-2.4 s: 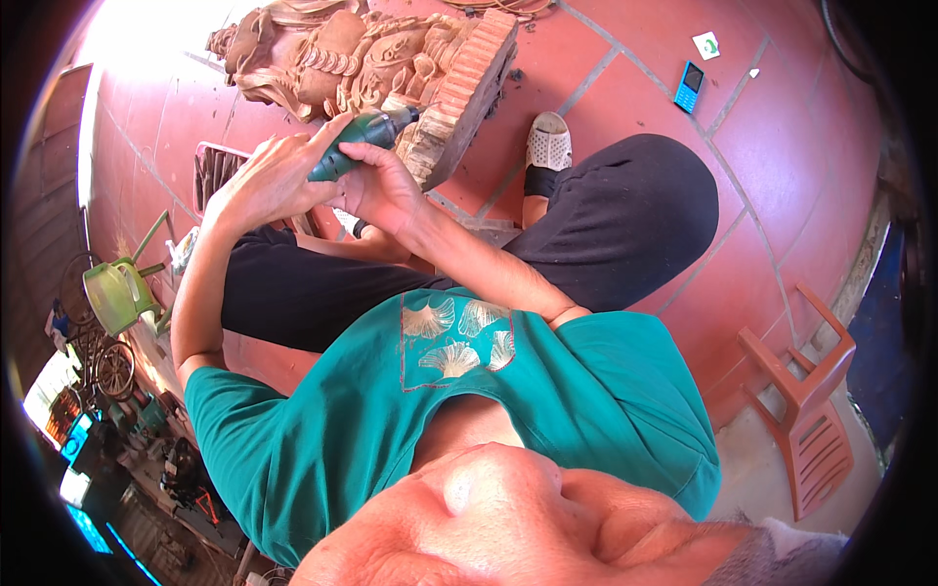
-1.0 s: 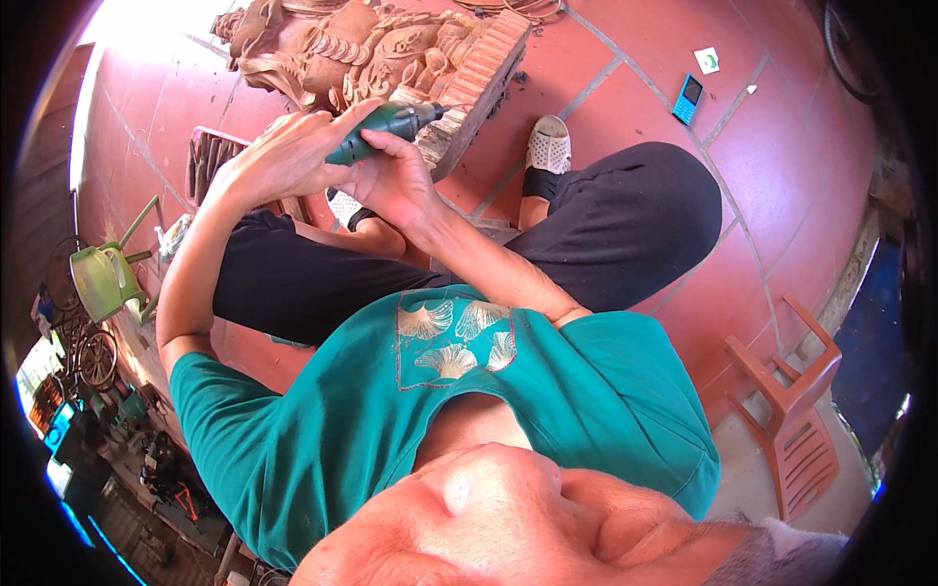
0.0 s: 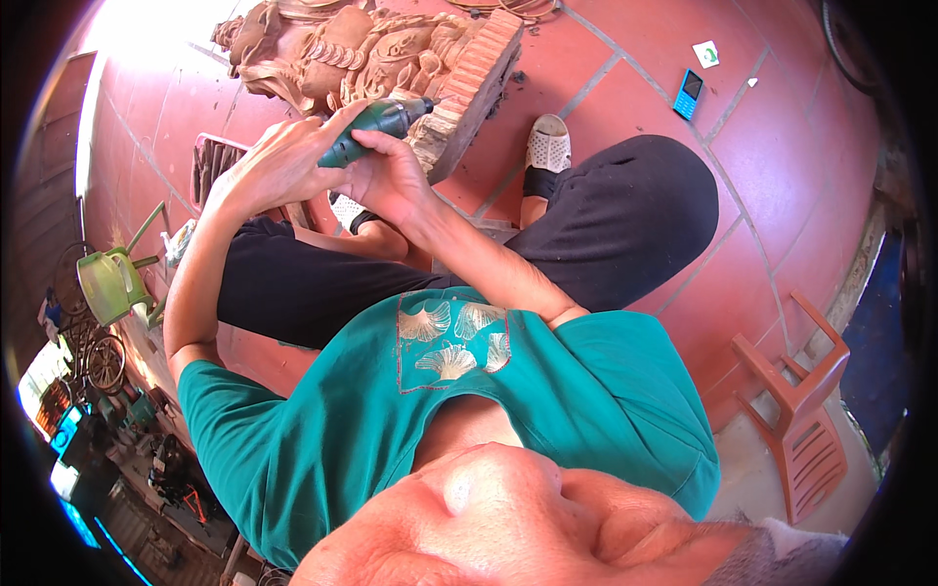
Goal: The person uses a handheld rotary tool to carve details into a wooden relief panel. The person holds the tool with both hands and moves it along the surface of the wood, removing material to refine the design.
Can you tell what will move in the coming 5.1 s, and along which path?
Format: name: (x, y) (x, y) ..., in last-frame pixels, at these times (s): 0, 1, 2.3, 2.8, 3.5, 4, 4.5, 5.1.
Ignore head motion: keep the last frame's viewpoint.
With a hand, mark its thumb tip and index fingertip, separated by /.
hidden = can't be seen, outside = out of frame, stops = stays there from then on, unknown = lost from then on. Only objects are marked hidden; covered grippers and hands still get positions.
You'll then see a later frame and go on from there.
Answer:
left hand: (333, 176)/(359, 98) (344, 168)/(371, 95) (333, 170)/(353, 95) (337, 173)/(366, 94) (347, 172)/(378, 96) (342, 171)/(370, 95) (333, 172)/(355, 95) (336, 174)/(362, 98)
right hand: (355, 132)/(339, 119) (365, 131)/(349, 115) (350, 128)/(334, 117) (362, 130)/(345, 117) (374, 129)/(355, 114) (365, 128)/(350, 115) stops

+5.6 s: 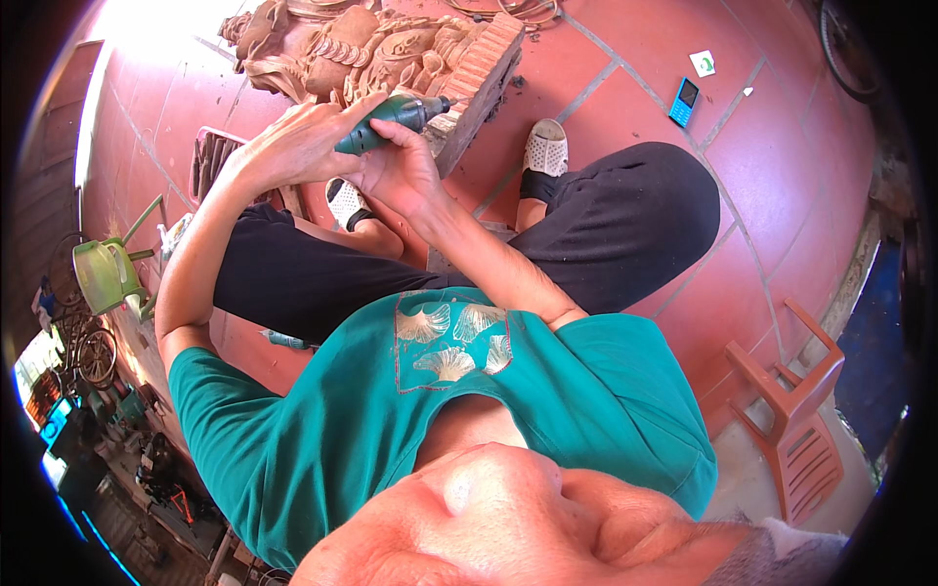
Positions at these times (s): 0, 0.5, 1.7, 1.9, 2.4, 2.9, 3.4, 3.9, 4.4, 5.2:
left hand: (346, 162)/(380, 92) (342, 164)/(372, 93) (341, 148)/(363, 80) (341, 152)/(368, 82) (353, 149)/(379, 82) (356, 151)/(389, 81) (347, 152)/(377, 82) (336, 153)/(361, 81) (344, 153)/(364, 86) (353, 148)/(384, 80)

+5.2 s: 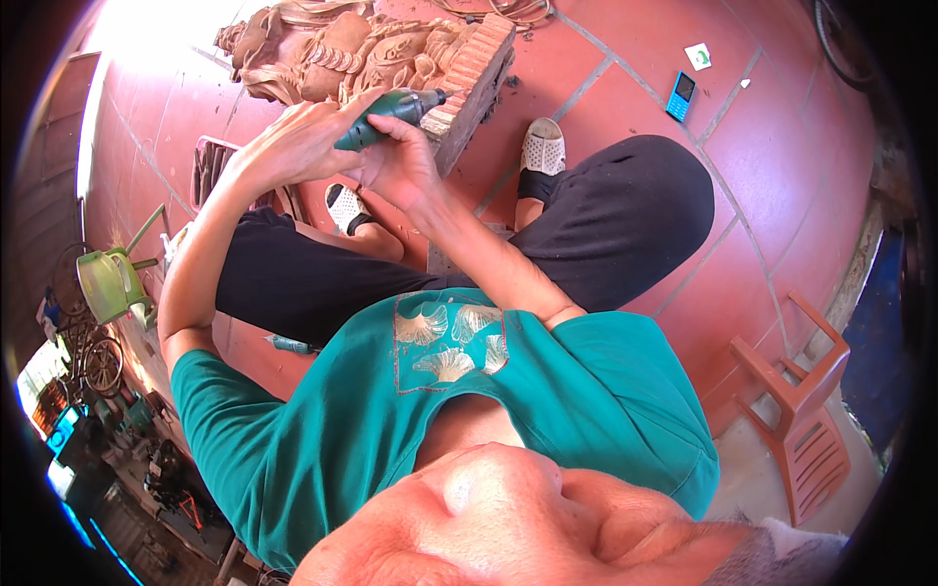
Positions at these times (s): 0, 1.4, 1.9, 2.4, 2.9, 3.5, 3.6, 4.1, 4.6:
green handheld rotary tool: (387, 114) (392, 119) (377, 114) (367, 115) (389, 116) (380, 115) (374, 114) (370, 111) (376, 104)
left hand: (349, 153)/(377, 85) (353, 161)/(385, 89) (340, 159)/(365, 88) (330, 159)/(353, 88) (351, 156)/(378, 85) (345, 154)/(370, 86) (341, 152)/(364, 85) (337, 151)/(355, 82) (347, 146)/(362, 76)
right hand: (372, 118)/(357, 102) (378, 120)/(361, 106) (361, 119)/(346, 106) (354, 119)/(334, 111) (374, 118)/(359, 104) (364, 118)/(348, 108) (360, 118)/(344, 109) (355, 116)/(339, 106) (363, 109)/(345, 100)

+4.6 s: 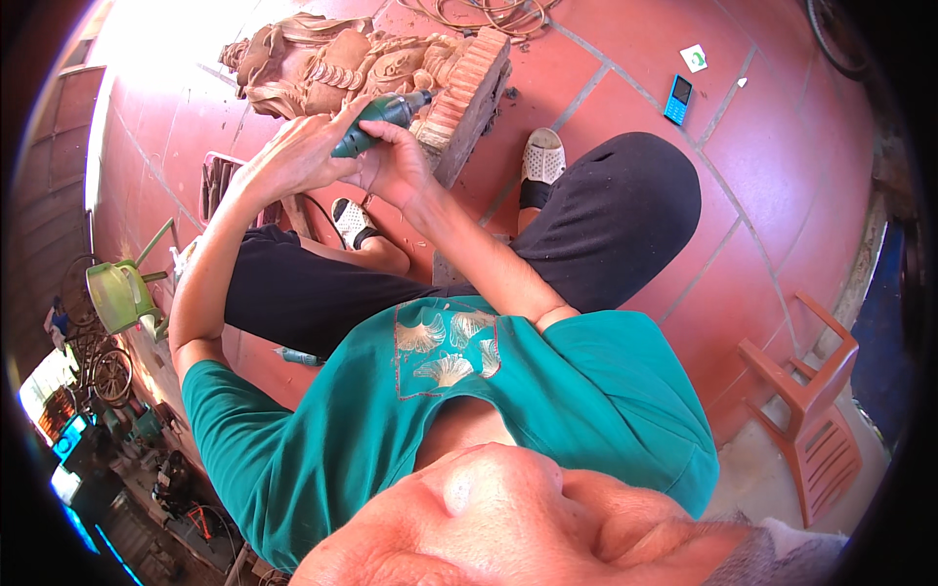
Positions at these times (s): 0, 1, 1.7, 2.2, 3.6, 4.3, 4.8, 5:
green handheld rotary tool: (378, 119) (386, 118) (393, 118) (376, 120) (383, 132) (389, 133) (400, 135) (403, 133)
left hand: (351, 160)/(363, 92) (356, 159)/(371, 93) (360, 159)/(381, 89) (346, 160)/(363, 92) (355, 182)/(371, 109) (362, 178)/(380, 102) (367, 181)/(393, 107) (369, 180)/(395, 104)
right hand: (366, 124)/(348, 115) (373, 123)/(354, 113) (380, 124)/(363, 111) (365, 124)/(347, 115) (376, 124)/(359, 126) (381, 123)/(363, 124) (393, 120)/(376, 120) (396, 124)/(381, 121)

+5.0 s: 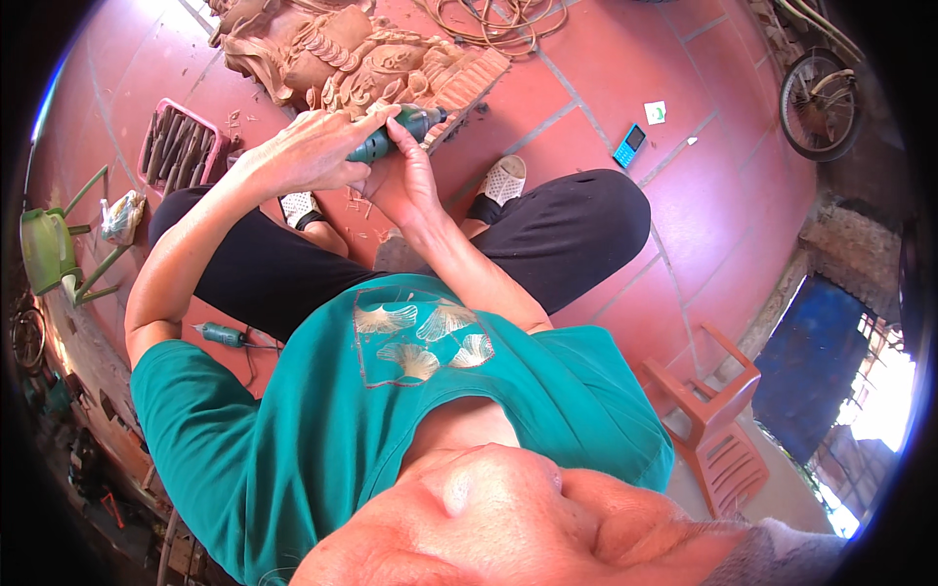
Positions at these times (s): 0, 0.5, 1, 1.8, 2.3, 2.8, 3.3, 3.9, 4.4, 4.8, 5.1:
left hand: (351, 171)/(396, 102) (341, 165)/(379, 98) (341, 166)/(379, 99) (343, 162)/(379, 98) (342, 160)/(380, 90) (347, 158)/(386, 91) (356, 164)/(396, 97) (359, 162)/(401, 94) (349, 163)/(388, 95) (346, 158)/(384, 91) (346, 159)/(380, 91)

